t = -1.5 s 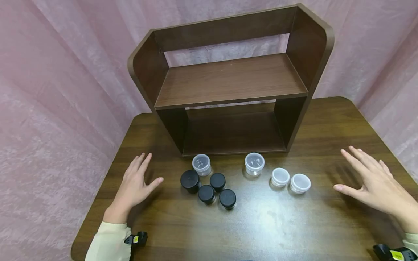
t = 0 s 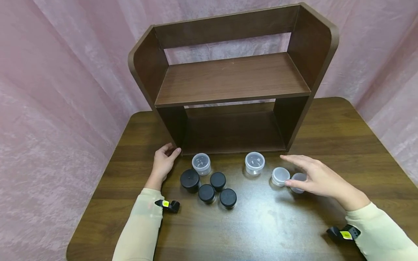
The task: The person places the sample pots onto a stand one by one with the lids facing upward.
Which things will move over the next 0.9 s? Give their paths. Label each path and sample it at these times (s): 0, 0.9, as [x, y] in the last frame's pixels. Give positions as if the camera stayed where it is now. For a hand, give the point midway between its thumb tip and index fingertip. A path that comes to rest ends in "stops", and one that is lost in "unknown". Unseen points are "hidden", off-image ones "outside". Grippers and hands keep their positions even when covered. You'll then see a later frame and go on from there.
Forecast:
right hand: [281, 169] [216, 174]

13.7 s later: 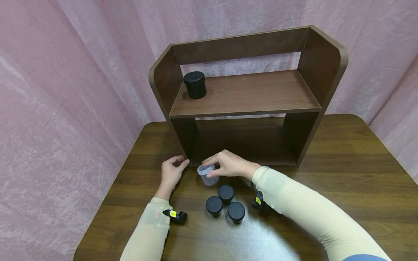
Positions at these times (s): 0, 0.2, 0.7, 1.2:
clear plastic sample pot: [208, 175] [206, 174] [201, 171] [199, 156]
right hand: [203, 171] [202, 169] [198, 164] [197, 150]

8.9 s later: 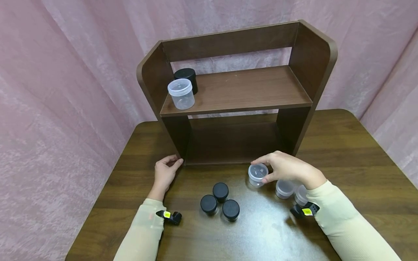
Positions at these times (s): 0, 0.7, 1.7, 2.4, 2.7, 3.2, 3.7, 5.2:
clear plastic sample pot: [258, 175] [255, 174] [250, 173] [250, 173] [249, 173] [246, 171] [246, 166] [242, 115]
right hand: [254, 173] [251, 172] [247, 171] [246, 172] [245, 169] [243, 165] [245, 159] [244, 108]

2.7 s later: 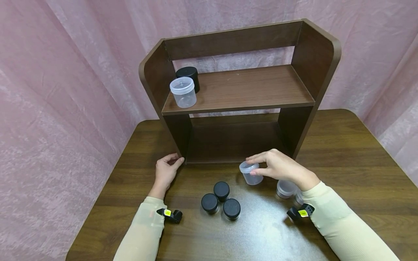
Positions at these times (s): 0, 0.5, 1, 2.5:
clear plastic sample pot: [250, 173] [248, 170] [248, 166] [244, 114]
right hand: [246, 168] [245, 165] [246, 158] [246, 107]

